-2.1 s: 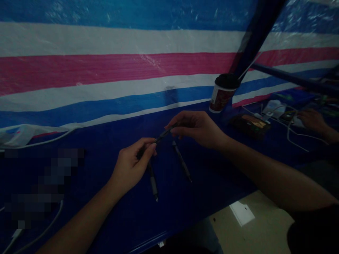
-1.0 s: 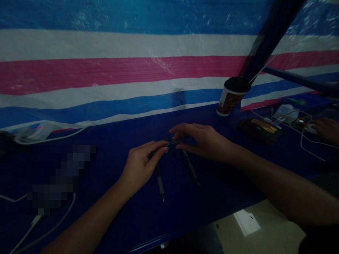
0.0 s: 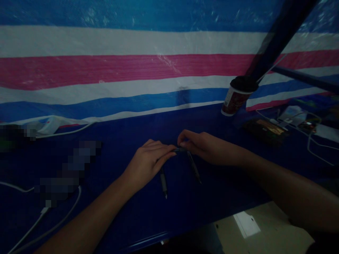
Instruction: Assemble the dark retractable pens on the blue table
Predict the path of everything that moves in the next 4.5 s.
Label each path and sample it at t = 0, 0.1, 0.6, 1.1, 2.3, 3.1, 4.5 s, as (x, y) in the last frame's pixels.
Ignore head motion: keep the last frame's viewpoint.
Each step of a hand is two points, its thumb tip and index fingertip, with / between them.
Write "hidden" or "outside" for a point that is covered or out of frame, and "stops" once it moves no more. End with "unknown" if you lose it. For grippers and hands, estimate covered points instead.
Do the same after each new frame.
dark retractable pen with grey grip: (176, 150) (176, 150) (176, 151) (194, 171) (196, 156) (196, 156) (199, 162)
dark retractable pen with grey grip: (163, 181) (163, 181) (163, 181) (163, 181) (159, 172) (165, 167) (168, 159)
left hand: (176, 153)/(178, 151) (175, 153)/(178, 150) (175, 156)/(177, 151) (189, 164)/(187, 165) (160, 148)/(159, 141) (165, 140)/(166, 139) (158, 133)/(157, 135)
right hand: (180, 145)/(179, 147) (180, 143)/(180, 147) (178, 152)/(174, 149) (174, 152)/(169, 149) (181, 137)/(183, 132) (183, 137)/(184, 129) (185, 144)/(187, 139)

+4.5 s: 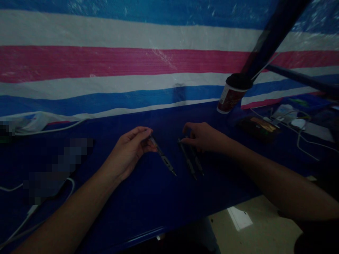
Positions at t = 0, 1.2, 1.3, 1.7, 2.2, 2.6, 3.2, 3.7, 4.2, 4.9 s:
dark retractable pen with grey grip: (163, 156) (170, 147) (171, 145) (167, 139) (168, 138) (169, 140) (170, 136) (171, 133) (170, 137) (172, 139)
left hand: (153, 130)/(151, 132) (169, 150)/(164, 159) (167, 147)/(159, 163) (162, 141)/(163, 148) (163, 140)/(165, 146) (162, 140)/(165, 147) (161, 140)/(163, 147) (162, 143)/(165, 145) stops
right hand: (180, 141)/(182, 136) (176, 140)/(183, 142) (175, 137)/(182, 139) (176, 131)/(183, 142) (179, 138)/(180, 130) (180, 132)/(180, 125) (185, 128)/(189, 121) (193, 112)/(198, 106) (181, 122)/(189, 131) (185, 126)/(193, 136)

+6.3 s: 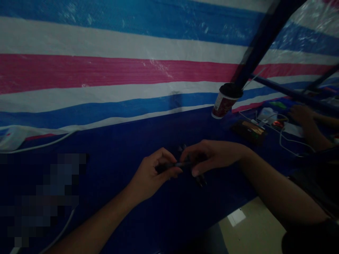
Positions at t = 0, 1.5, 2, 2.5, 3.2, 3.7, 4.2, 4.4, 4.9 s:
dark retractable pen with grey grip: (202, 176) (202, 176) (202, 176) (198, 170) (177, 177) (173, 176) (170, 177) (168, 181) (165, 180)
dark retractable pen with grey grip: (179, 164) (198, 154) (200, 156) (203, 156) (193, 162) (190, 162) (187, 161) (177, 168) (169, 176)
dark retractable pen with grey grip: (198, 179) (198, 179) (198, 179) (196, 173) (174, 182) (169, 181) (167, 184) (164, 185) (161, 183)
left hand: (180, 169)/(173, 165) (176, 157)/(176, 157) (182, 165)/(183, 166) (194, 169)/(193, 165) (172, 167)/(172, 173) (173, 164)/(171, 168) (167, 165)/(165, 166) (165, 165)/(163, 165) (162, 158)/(168, 153)
right hand: (192, 178)/(182, 169) (186, 143)/(183, 132) (187, 144)/(187, 133) (189, 144)/(187, 134) (181, 151)/(180, 142) (177, 152)/(179, 140) (175, 153)/(176, 139) (166, 155)/(167, 143) (170, 173)/(183, 170)

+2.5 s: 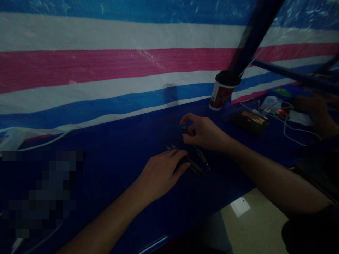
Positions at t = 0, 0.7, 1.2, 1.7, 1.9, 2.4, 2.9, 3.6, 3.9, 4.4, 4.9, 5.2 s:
dark retractable pen with grey grip: (192, 163) (168, 171) (164, 170) (162, 172) (159, 175) (154, 174) (152, 169) stops
dark retractable pen with grey grip: (197, 149) (187, 155) (184, 155) (181, 155) (172, 162) (163, 170) (166, 162) (159, 148) (157, 145) (156, 143) (155, 139) (154, 139)
dark retractable pen with grey grip: (189, 167) (166, 175) (161, 175) (159, 178) (155, 179) (150, 177) (149, 172) stops
left hand: (188, 163)/(189, 158) (166, 162)/(166, 167) (167, 159)/(166, 162) (161, 160)/(160, 161) (159, 160)/(157, 159) (155, 153)/(162, 147) (155, 155)/(158, 153) (152, 151)/(152, 159) (149, 146)/(148, 159) (148, 144)/(149, 155) (148, 143)/(148, 153) (147, 143)/(148, 152)
right hand: (183, 138)/(180, 127) (174, 145)/(173, 136) (169, 145)/(172, 134) (168, 147)/(169, 133) (160, 150)/(162, 137) (163, 167)/(178, 164) (171, 172)/(179, 168) (164, 151)/(177, 157) (163, 150)/(173, 149) (167, 147)/(167, 140) (167, 130)/(169, 124) (168, 131)/(169, 122)

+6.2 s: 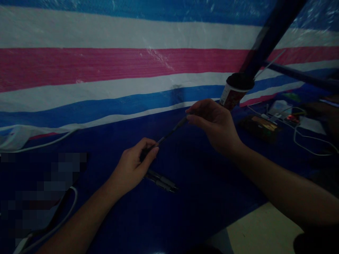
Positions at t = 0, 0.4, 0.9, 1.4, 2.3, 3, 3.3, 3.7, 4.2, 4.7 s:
dark retractable pen with grey grip: (165, 138) (165, 136) (163, 142) (165, 145) (166, 146) (188, 168) (183, 167) (186, 162) (184, 154) (186, 159)
dark retractable pen with grey grip: (158, 183) (158, 183) (158, 183) (158, 183) (158, 183) (158, 183) (158, 183) (157, 182) (153, 189) (154, 189)
left hand: (159, 148)/(158, 148) (158, 149)/(158, 149) (158, 149)/(160, 148) (160, 151)/(161, 149) (160, 151)/(161, 149) (172, 164)/(178, 158) (170, 159)/(162, 138) (153, 150)/(137, 163) (161, 158)/(149, 163) (167, 160)/(151, 173)
right hand: (187, 119)/(194, 110) (189, 115)/(193, 110) (177, 127)/(186, 137) (176, 140)/(182, 140) (178, 150)/(185, 149) (176, 171)/(173, 165) (175, 169)/(160, 147) (178, 160)/(166, 141) (178, 152)/(169, 131) (177, 151)/(172, 136)

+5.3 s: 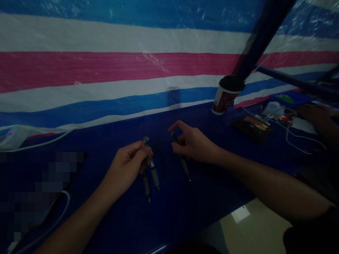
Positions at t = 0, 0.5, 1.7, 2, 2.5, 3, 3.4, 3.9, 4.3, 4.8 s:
dark retractable pen with grey grip: (153, 166) (152, 163) (153, 159) (153, 151) (149, 146) (160, 153) (162, 154) (160, 148) (161, 148) (157, 142)
dark retractable pen with grey grip: (181, 157) (182, 161) (185, 159) (185, 159) (180, 166) stops
left hand: (151, 147)/(149, 158) (151, 147)/(150, 142) (151, 144)/(150, 139) (149, 143)/(146, 142) (148, 140)/(142, 143) (160, 151)/(152, 155) (161, 154)/(153, 162) (157, 151)/(157, 152) (158, 152)/(159, 154) (155, 147)/(156, 153)
right hand: (170, 147)/(168, 133) (171, 150)/(167, 137) (172, 145)/(169, 136) (172, 147)/(167, 136) (161, 155)/(176, 162) (162, 144)/(183, 156) (166, 161)/(176, 160) (167, 149)/(173, 148) (168, 151)/(166, 141) (170, 136)/(173, 129)

